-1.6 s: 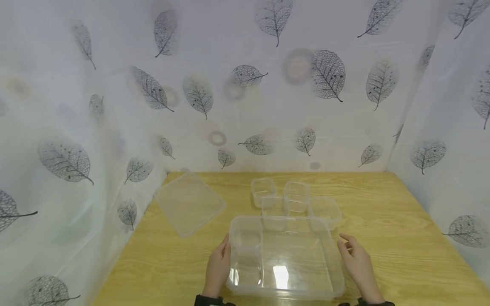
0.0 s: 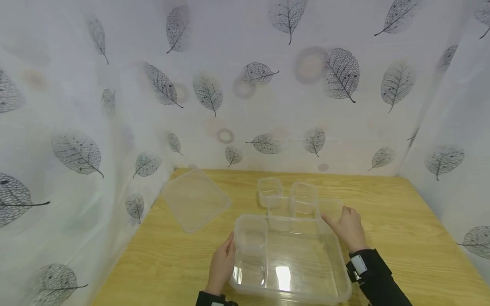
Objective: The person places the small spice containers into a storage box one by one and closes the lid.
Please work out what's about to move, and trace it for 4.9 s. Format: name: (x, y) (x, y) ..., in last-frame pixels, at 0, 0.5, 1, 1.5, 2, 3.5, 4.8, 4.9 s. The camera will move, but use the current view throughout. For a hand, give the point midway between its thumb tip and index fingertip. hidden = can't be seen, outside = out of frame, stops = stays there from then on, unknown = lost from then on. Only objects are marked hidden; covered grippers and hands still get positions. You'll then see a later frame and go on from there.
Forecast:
small clear spice container: (330, 214) (334, 214) (336, 214) (340, 216) (345, 209) (283, 236) (286, 244) (286, 244)
right hand: (334, 213) (339, 212) (341, 214) (346, 217) (353, 209) (289, 234) (291, 241) (291, 240)

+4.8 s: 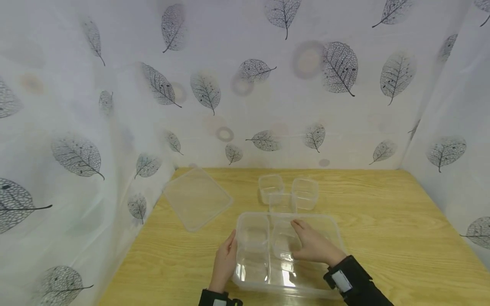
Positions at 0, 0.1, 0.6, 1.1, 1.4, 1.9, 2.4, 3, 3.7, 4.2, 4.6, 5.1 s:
small clear spice container: (287, 241) (287, 241) (288, 242) (289, 246) (290, 250) (288, 261) (287, 264) stops
right hand: (292, 237) (292, 236) (295, 227) (298, 229) (296, 233) (290, 239) (287, 246) (285, 251) (284, 249) (285, 240) (290, 225) (301, 199)

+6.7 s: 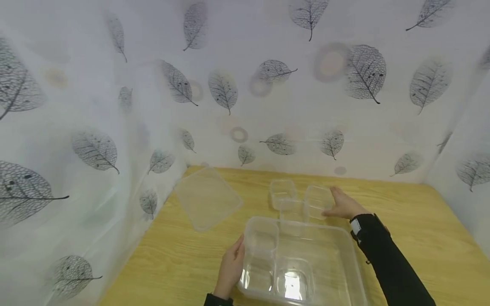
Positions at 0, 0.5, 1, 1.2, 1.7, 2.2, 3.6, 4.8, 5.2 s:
small clear spice container: (318, 202) (318, 203) (318, 205) (320, 205) (325, 205) (333, 199) (330, 258) (333, 279) (334, 281)
right hand: (327, 200) (323, 200) (326, 200) (327, 201) (333, 200) (342, 200) (340, 259) (341, 277) (342, 281)

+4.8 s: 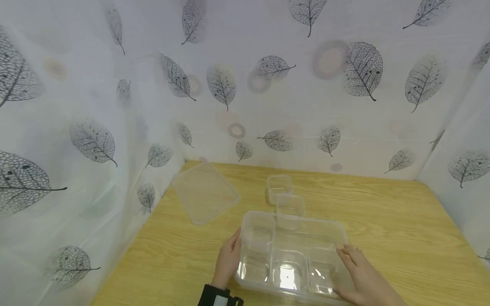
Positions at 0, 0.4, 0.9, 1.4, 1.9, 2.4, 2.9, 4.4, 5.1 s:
left hand: (240, 232) (239, 231) (239, 231) (239, 232) (240, 232) (241, 232) (241, 233) (246, 231) (268, 208)
right hand: (335, 269) (336, 273) (336, 260) (343, 235) (347, 237) (348, 237) (349, 238) (346, 230) (346, 231)

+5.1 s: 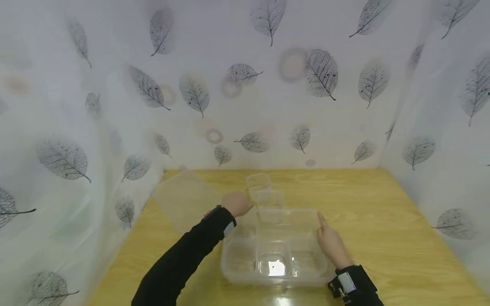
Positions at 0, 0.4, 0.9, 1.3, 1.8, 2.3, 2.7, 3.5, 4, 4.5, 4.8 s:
small clear spice container: (270, 206) (270, 206) (270, 206) (273, 206) (276, 206) (275, 206) (274, 198) (268, 191) (280, 213) (277, 227) (276, 228)
left hand: (248, 206) (265, 195) (273, 198) (275, 201) (277, 197) (275, 197) (276, 191) (268, 188) (281, 214) (281, 225) (279, 227)

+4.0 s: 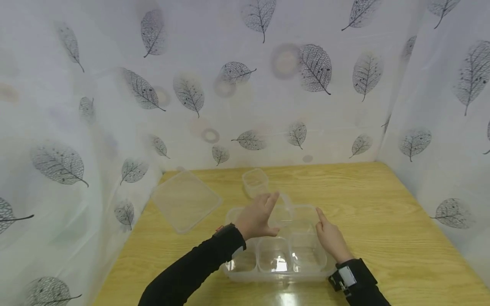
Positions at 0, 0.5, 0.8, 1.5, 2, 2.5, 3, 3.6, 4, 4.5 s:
small clear spice container: (277, 210) (275, 223) (274, 224) stops
left hand: (278, 211) (279, 221) (277, 224) (273, 229) (263, 236) (262, 237) (264, 222) (254, 186) (252, 184) (255, 181)

